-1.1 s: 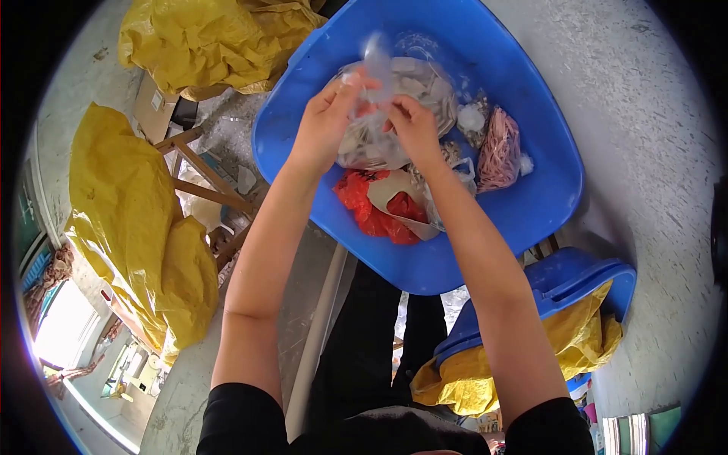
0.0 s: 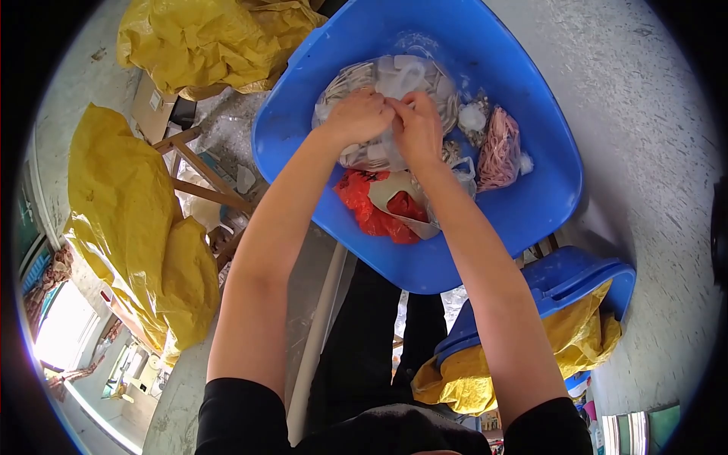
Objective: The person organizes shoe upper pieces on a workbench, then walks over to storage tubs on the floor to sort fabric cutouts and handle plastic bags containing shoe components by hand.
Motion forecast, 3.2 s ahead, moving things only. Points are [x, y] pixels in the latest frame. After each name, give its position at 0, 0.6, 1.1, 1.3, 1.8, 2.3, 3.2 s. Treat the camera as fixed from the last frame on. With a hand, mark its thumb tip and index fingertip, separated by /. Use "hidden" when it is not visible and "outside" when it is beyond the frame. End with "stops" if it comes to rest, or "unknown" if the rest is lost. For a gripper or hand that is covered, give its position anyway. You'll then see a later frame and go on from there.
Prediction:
clear bag of pink strips: [499, 150] [499, 150] [499, 150] [499, 150] [499, 150] [504, 155] [519, 174]
left hand: [382, 111]/[382, 106] [376, 113]/[380, 113] [363, 118]/[368, 103] [371, 123]/[382, 99] [382, 170]/[390, 145] [370, 232]/[379, 214] unknown
right hand: [398, 113]/[392, 94] [392, 120]/[395, 113] [408, 135]/[411, 134] [427, 156]/[426, 152] [522, 181]/[526, 181] [511, 170]/[518, 175] [538, 184]/[527, 180]

